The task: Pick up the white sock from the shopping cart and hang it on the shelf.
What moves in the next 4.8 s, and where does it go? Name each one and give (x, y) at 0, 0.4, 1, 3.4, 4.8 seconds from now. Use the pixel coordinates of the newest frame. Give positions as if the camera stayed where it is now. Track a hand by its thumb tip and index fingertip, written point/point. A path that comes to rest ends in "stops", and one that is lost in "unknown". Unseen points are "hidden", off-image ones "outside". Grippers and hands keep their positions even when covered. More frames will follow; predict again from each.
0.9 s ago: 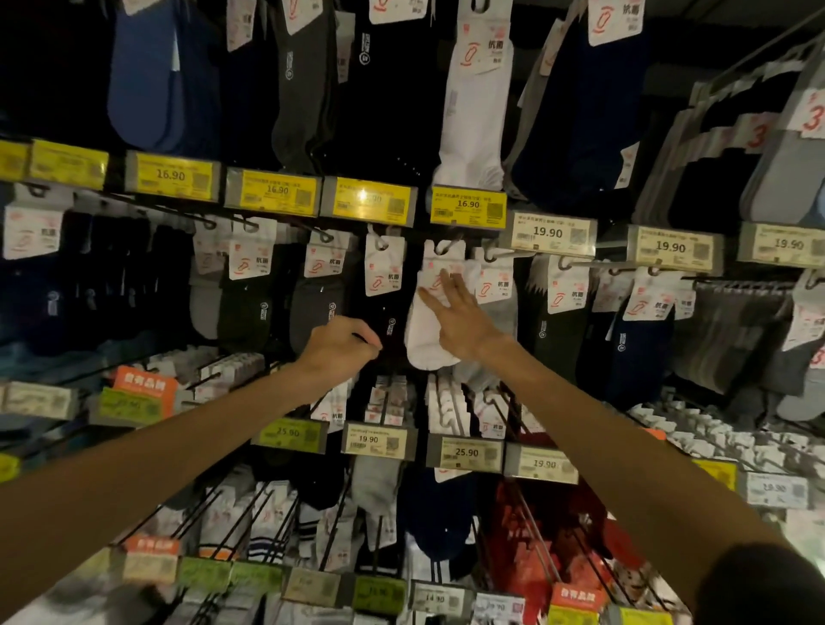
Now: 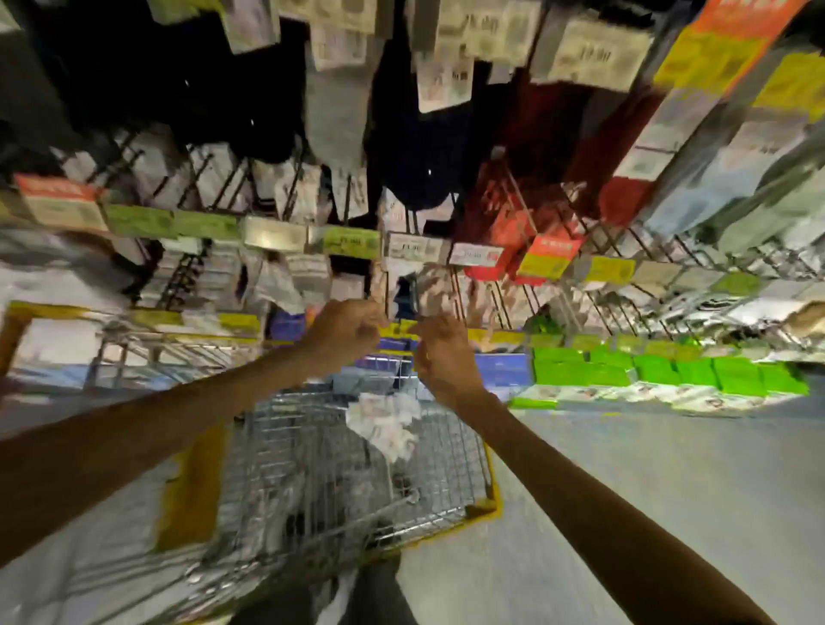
white sock pair with label card: (391, 433) (391, 433) (395, 437) (352, 407) outside
left hand: (374, 332)/(381, 337) (360, 448)/(366, 439) (389, 441)/(385, 444) (360, 364)/(354, 355) unknown
right hand: (426, 346)/(421, 342) (416, 446)/(413, 436) (379, 435)/(376, 391) (357, 387)/(357, 380) outside

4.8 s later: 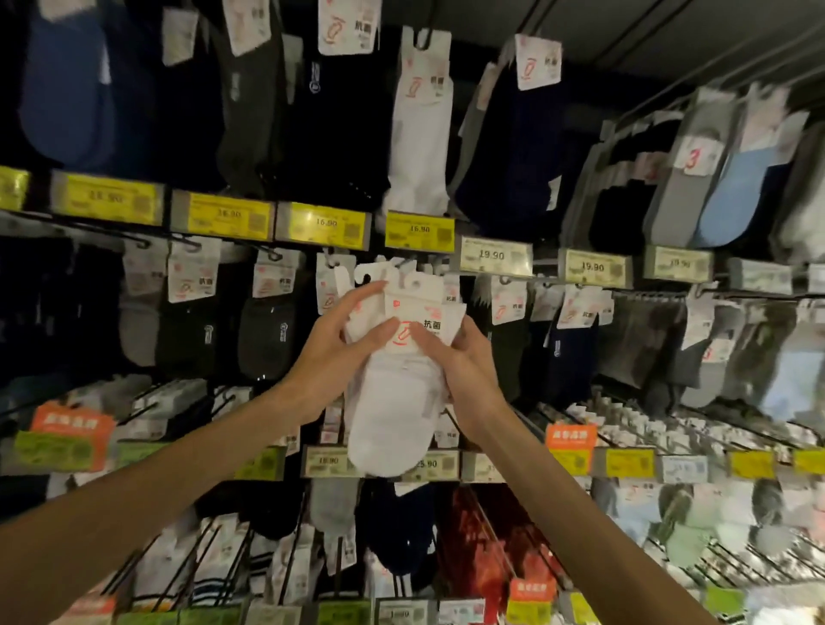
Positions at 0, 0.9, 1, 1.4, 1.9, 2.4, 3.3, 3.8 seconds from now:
white sock pair with label card: (397, 389) (398, 359) (398, 354) (393, 340) (404, 335) hidden hidden hidden
white sock pair with label card: hidden (347, 359) (347, 356) (324, 371) (355, 376) (405, 367) (395, 338) (386, 337)
left hand: (395, 321)/(389, 283) (356, 293)/(368, 279) (356, 295)/(371, 284) (323, 307)/(330, 280) (360, 316)/(328, 267) (410, 308)/(399, 263) (378, 304)/(375, 269) (366, 324)/(375, 285)
right hand: (413, 329)/(424, 309) (416, 293)/(435, 274) (415, 293)/(435, 271) (407, 296)/(412, 299) (410, 300)/(438, 301) (434, 321)/(451, 292) (417, 296)/(425, 296) (406, 302)/(421, 306)

